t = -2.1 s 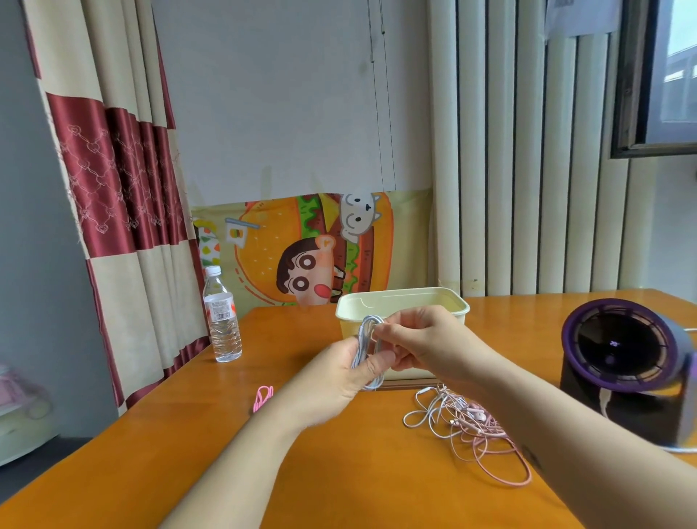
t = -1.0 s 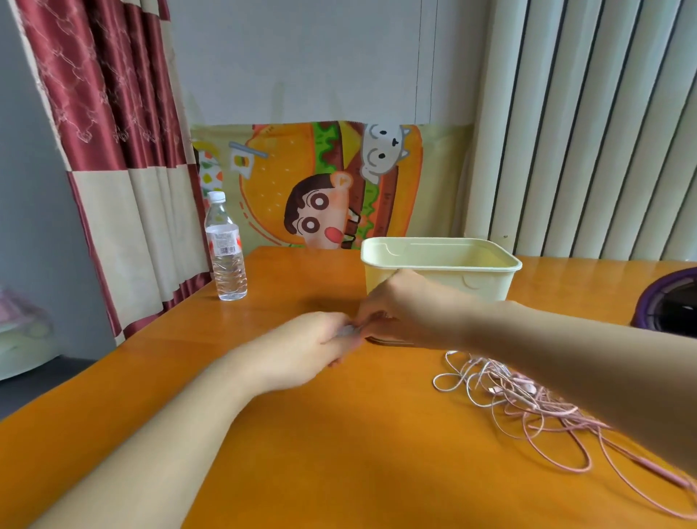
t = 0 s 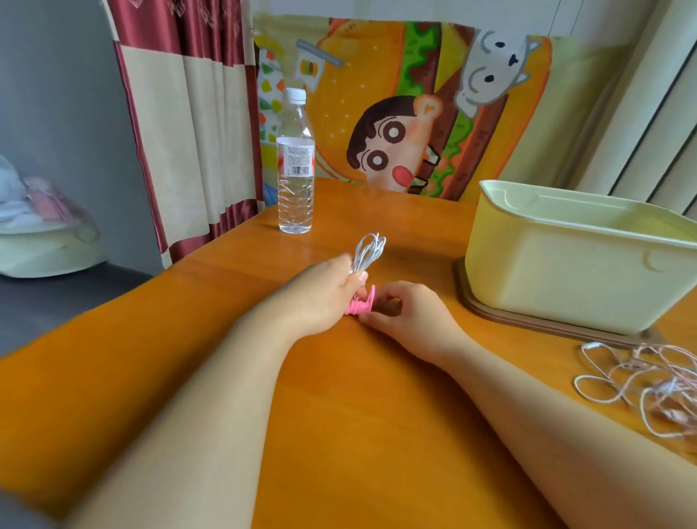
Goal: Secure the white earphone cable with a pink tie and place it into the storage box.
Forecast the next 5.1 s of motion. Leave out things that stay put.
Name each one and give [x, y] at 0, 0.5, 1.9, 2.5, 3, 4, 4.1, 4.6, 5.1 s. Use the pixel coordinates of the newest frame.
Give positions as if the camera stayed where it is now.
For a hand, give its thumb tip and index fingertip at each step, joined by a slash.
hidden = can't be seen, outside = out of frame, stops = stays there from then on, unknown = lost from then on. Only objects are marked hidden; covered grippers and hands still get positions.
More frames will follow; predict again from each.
white earphone cable: [365, 256] [379, 269] [559, 272] [534, 297] [602, 393] [599, 351] [601, 354] [572, 337] [554, 321]
pink cable tie: [367, 302] [375, 301] [642, 307] [616, 309] [627, 330] [663, 360] [670, 373] [615, 362] [574, 356]
left hand: [364, 266]/[364, 282] [377, 279]/[367, 292] [589, 285]/[585, 302] [541, 303]/[564, 325] [640, 402]/[645, 421] [626, 339]/[633, 377] [621, 348]/[626, 381] [582, 333]/[566, 360] [571, 314]/[551, 357]
right hand: [359, 312]/[363, 306] [361, 313]/[373, 309] [589, 313]/[580, 311] [614, 299]/[600, 313] [603, 326]/[599, 324] [616, 358]/[610, 358] [647, 360]/[626, 367] [581, 356]/[580, 365] [578, 341]/[564, 349]

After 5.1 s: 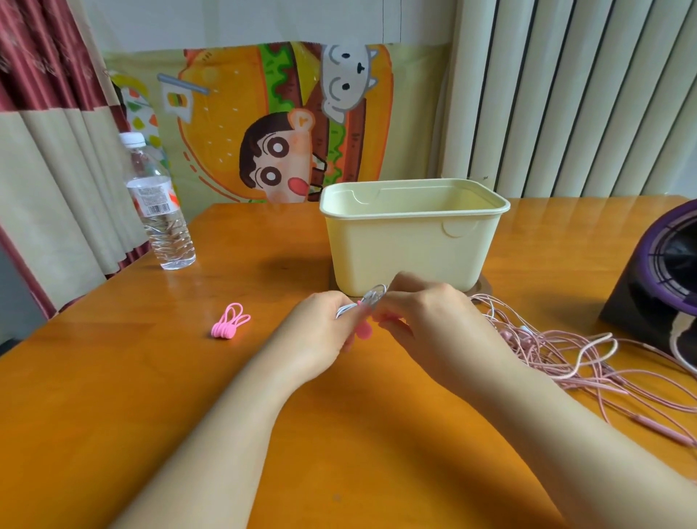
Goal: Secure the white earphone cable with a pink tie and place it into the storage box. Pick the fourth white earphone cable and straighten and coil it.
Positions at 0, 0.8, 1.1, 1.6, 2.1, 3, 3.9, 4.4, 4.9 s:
white earphone cable: [364, 301] [411, 354] [419, 296] [393, 273] [377, 292] [389, 260] hidden hidden hidden
pink cable tie: [364, 328] [412, 354] [408, 314] [392, 287] [392, 294] [397, 257] hidden hidden hidden
white earphone cable: [485, 309] [485, 309] [485, 309] [485, 309] [485, 309] [485, 309] [485, 309] [462, 349] [452, 306]
left hand: [374, 292]/[368, 331] [411, 348]/[409, 350] [400, 309]/[419, 306] [383, 283]/[394, 280] [387, 286]/[392, 282] [352, 267]/[367, 265] [381, 326]/[388, 321] [426, 332]/[437, 314] [396, 230]/[411, 217]
right hand: [377, 313]/[372, 322] [398, 347]/[404, 343] [414, 302]/[404, 304] [389, 288]/[385, 292] [380, 297]/[380, 302] [396, 254]/[390, 263] [448, 193]/[445, 196] [494, 390]/[481, 392] [503, 372]/[489, 353]

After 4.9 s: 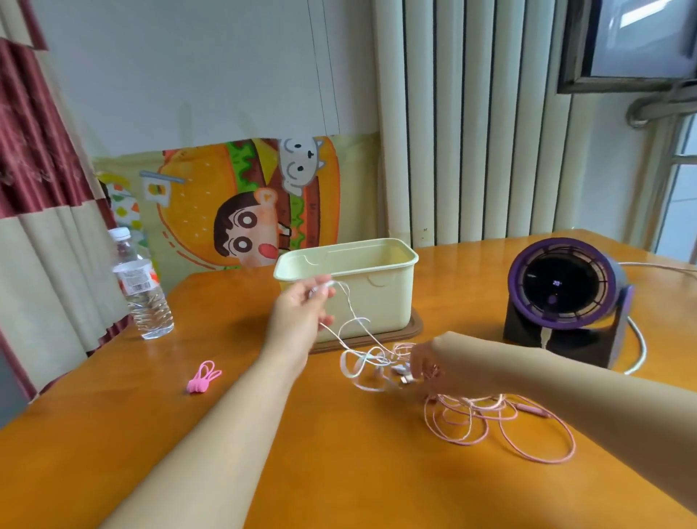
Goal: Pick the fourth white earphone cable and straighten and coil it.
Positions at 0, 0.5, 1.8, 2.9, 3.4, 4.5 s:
white earphone cable: [354, 338] [249, 275] [161, 295] [166, 399] [217, 328] [279, 354]
left hand: [323, 287]/[331, 277] [286, 217]/[300, 203] [161, 266]/[175, 263] [208, 296]/[202, 331] [228, 295]/[237, 304] [313, 347]/[308, 348]
right hand: [412, 387]/[406, 374] [297, 277]/[301, 265] [333, 178]/[330, 232] [290, 265]/[264, 283] [275, 312]/[295, 329] [308, 346]/[318, 363]

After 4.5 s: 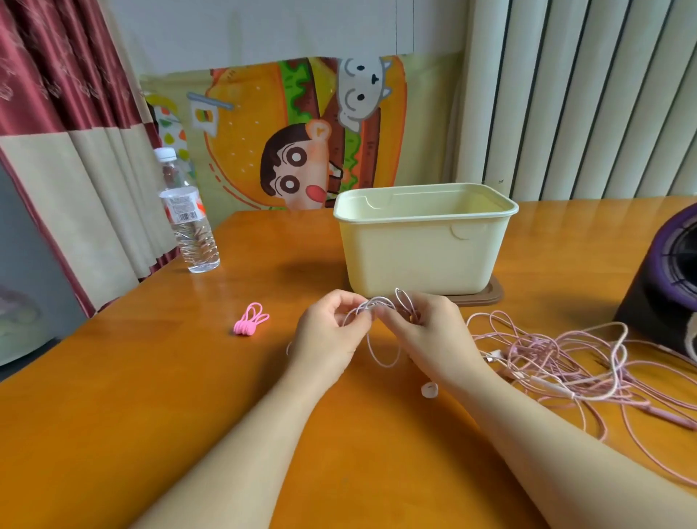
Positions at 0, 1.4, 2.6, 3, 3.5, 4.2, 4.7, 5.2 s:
white earphone cable: [378, 316] [317, 315] [355, 290] [340, 293] [367, 317] [360, 315] [371, 319] [370, 324]
left hand: [381, 305]/[374, 305] [291, 268]/[310, 272] [323, 293]/[350, 280] [288, 262]/[300, 266] [343, 291]/[340, 312] [325, 292]/[314, 316] [377, 315]/[377, 281] [372, 321]/[377, 275]
right hand: [376, 302]/[386, 323] [430, 258]/[414, 268] [405, 275]/[393, 289] [399, 287]/[385, 303] [396, 285]/[376, 292] [377, 306]/[363, 324] [370, 319]/[376, 308] [380, 314]/[379, 325]

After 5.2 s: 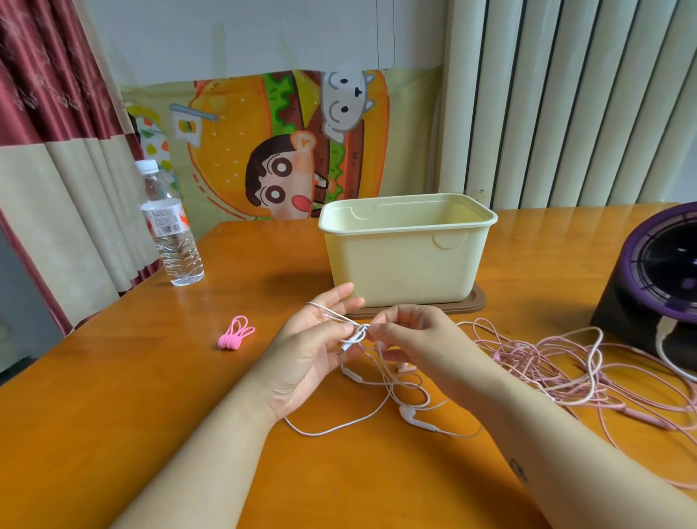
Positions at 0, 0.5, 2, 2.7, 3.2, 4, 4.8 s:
white earphone cable: [356, 335] [362, 344] [351, 321] [378, 308] [370, 323] [364, 312] [336, 342]
left hand: [359, 332]/[362, 286] [371, 343]/[358, 279] [340, 324]/[351, 282] [344, 299]/[347, 289] [367, 320]/[378, 308] [349, 309]/[351, 311] [283, 287]/[295, 279]
right hand: [366, 325]/[365, 336] [361, 340]/[357, 329] [361, 340]/[352, 336] [392, 312]/[380, 318] [376, 299]/[364, 333] [391, 299]/[377, 289] [416, 291]/[409, 282]

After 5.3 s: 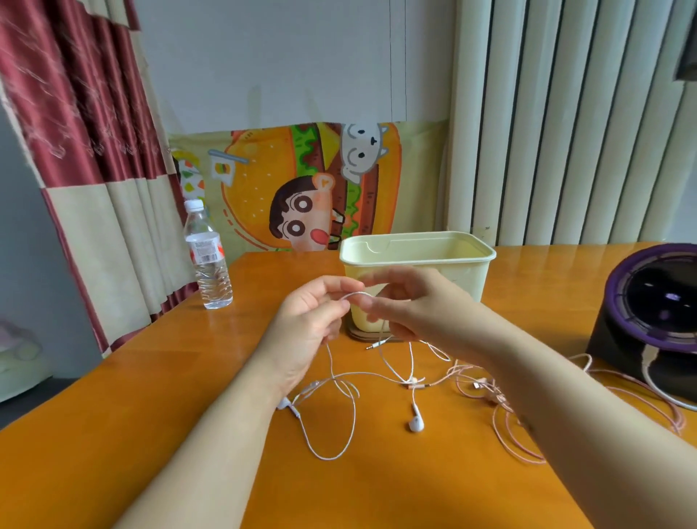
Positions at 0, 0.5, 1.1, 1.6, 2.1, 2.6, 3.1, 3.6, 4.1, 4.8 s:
white earphone cable: [354, 327] [341, 266] [349, 318] [346, 173] [301, 170] [323, 156] [336, 272] [351, 263] [336, 317] [330, 317]
left hand: [344, 303]/[361, 286] [269, 249]/[287, 258] [351, 259]/[349, 254] [257, 191]/[280, 221] [295, 151]/[328, 186] [252, 83]/[257, 122] [338, 202]/[354, 217] [331, 230]/[345, 228] [323, 281]/[344, 278] [323, 289]/[344, 283]
right hand: [355, 295]/[350, 284] [445, 271]/[436, 279] [310, 270]/[322, 267] [457, 137]/[433, 151] [299, 173]/[300, 201] [414, 201]/[397, 227] [387, 214]/[367, 180] [364, 270]/[349, 299] [342, 348]/[359, 365] [362, 300]/[362, 326]

